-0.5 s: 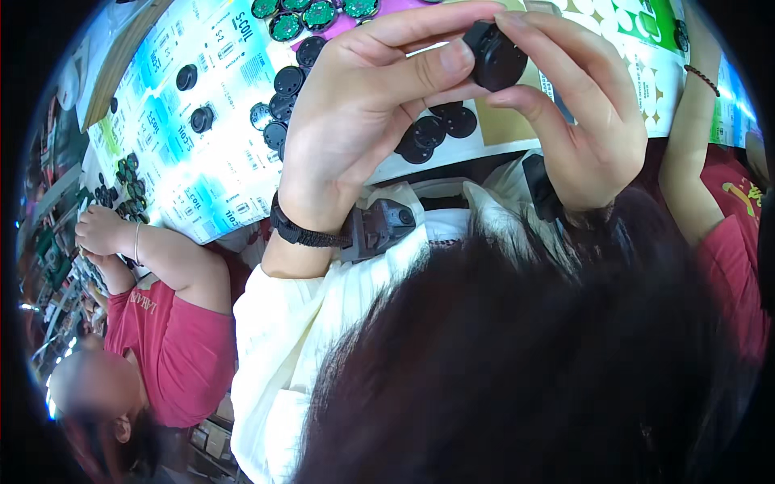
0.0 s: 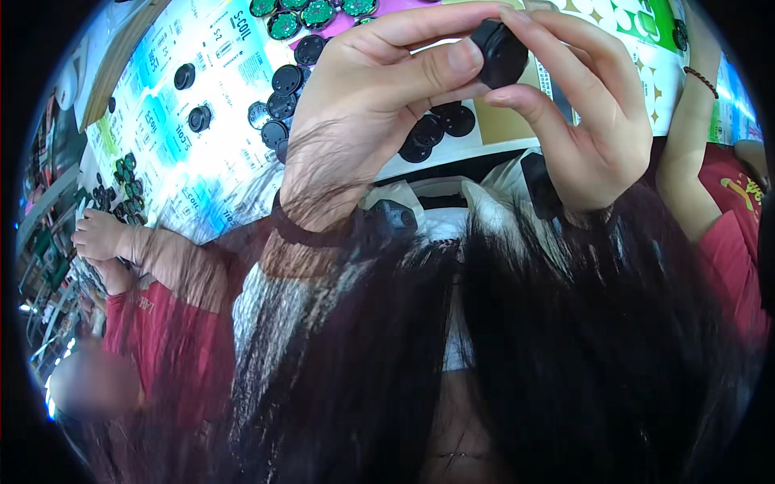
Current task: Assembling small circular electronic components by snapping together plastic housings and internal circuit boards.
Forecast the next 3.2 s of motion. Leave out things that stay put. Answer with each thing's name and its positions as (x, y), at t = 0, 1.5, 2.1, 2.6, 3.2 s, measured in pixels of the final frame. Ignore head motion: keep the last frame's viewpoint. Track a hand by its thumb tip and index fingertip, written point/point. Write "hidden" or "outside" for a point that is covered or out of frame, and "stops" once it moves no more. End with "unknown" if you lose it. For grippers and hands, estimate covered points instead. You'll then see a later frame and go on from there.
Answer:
round black plastic housing: (499, 53) (487, 57) (499, 76) (496, 81) (456, 70)
left hand: (465, 44)/(481, 21) (451, 68)/(456, 26) (416, 100)/(469, 35) (423, 117)/(472, 37) (443, 82)/(446, 31)
right hand: (481, 100)/(504, 15) (471, 90)/(492, 27) (475, 140)/(505, 39) (474, 113)/(510, 46) (463, 106)/(471, 24)

